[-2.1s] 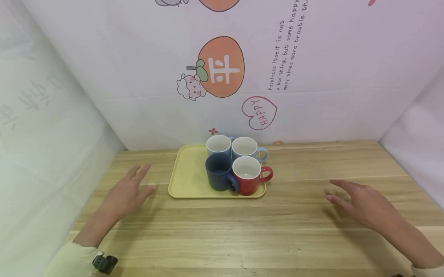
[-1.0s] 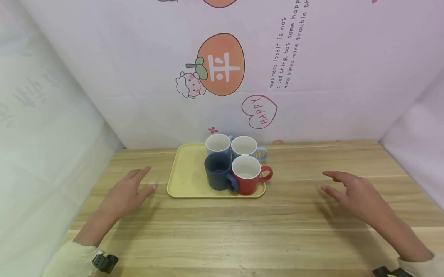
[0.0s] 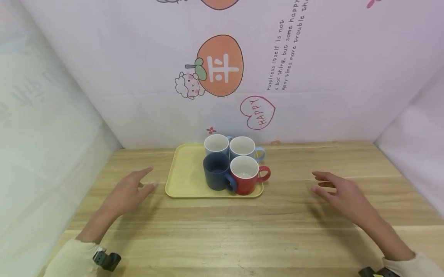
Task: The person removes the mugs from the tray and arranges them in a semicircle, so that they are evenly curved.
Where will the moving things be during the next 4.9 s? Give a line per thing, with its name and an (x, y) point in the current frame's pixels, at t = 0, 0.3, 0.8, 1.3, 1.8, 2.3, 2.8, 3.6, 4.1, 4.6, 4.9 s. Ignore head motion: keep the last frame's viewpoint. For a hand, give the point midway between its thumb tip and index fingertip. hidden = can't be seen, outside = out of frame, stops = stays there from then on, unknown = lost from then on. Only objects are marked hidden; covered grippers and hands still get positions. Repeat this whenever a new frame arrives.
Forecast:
left hand: (158, 176) (159, 176) (161, 176) (162, 175) (165, 173) (165, 171) (166, 172) (172, 175) stops
right hand: (317, 180) (314, 180) (312, 177) (307, 177) (304, 178) (302, 179) (299, 179) (293, 175) (289, 175) (285, 173) (282, 172)

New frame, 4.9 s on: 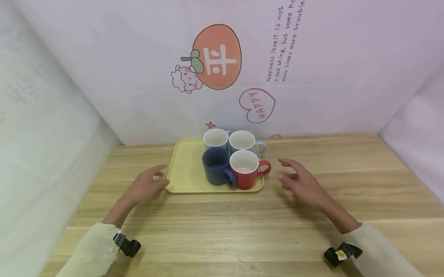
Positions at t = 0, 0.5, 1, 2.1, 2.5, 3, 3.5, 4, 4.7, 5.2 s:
right hand: (283, 167) (279, 165) (275, 165) (268, 165) stops

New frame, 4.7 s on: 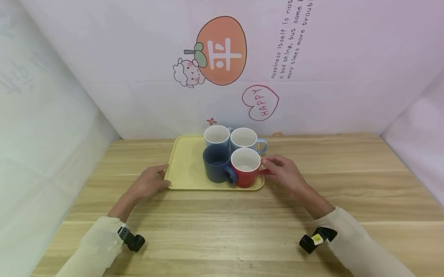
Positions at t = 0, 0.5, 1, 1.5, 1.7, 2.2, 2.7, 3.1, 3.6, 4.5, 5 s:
red mug with white interior: (246, 167) (247, 168) (247, 168) (247, 168) (248, 168) (249, 168) (252, 167) (255, 166) (260, 169) (266, 180) (270, 184)
right hand: (266, 161) (268, 164) (269, 164) (269, 165) (270, 166) (271, 167) (274, 165) (278, 165) (283, 169) (291, 181) (296, 188)

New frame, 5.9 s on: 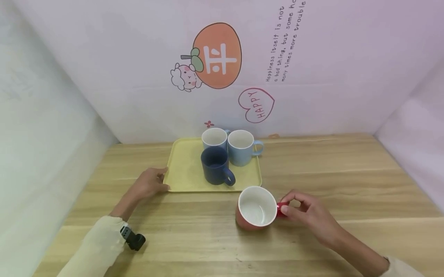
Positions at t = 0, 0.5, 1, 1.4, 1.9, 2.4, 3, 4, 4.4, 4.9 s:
red mug with white interior: (257, 208) (250, 220) (247, 230) (245, 245) (240, 257) (237, 268) (233, 274) (230, 275) stops
right hand: (284, 209) (279, 219) (279, 230) (277, 243) (270, 252) (267, 263) outside outside outside (264, 255)

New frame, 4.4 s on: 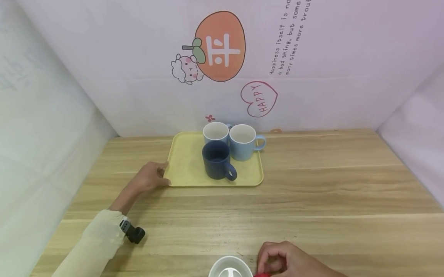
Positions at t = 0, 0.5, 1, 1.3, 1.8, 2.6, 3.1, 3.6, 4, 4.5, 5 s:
right hand: outside (266, 252) (272, 231) (272, 220) (275, 212) (279, 188) (282, 177) (280, 165) (279, 156) (282, 154) (282, 149)

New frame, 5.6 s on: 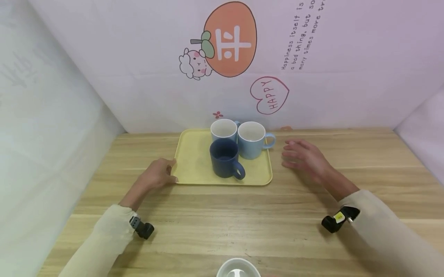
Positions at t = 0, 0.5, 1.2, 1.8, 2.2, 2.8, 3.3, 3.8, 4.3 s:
right hand: (292, 142) (286, 135) (280, 134) (274, 133) (273, 136) (273, 135) (273, 136) stops

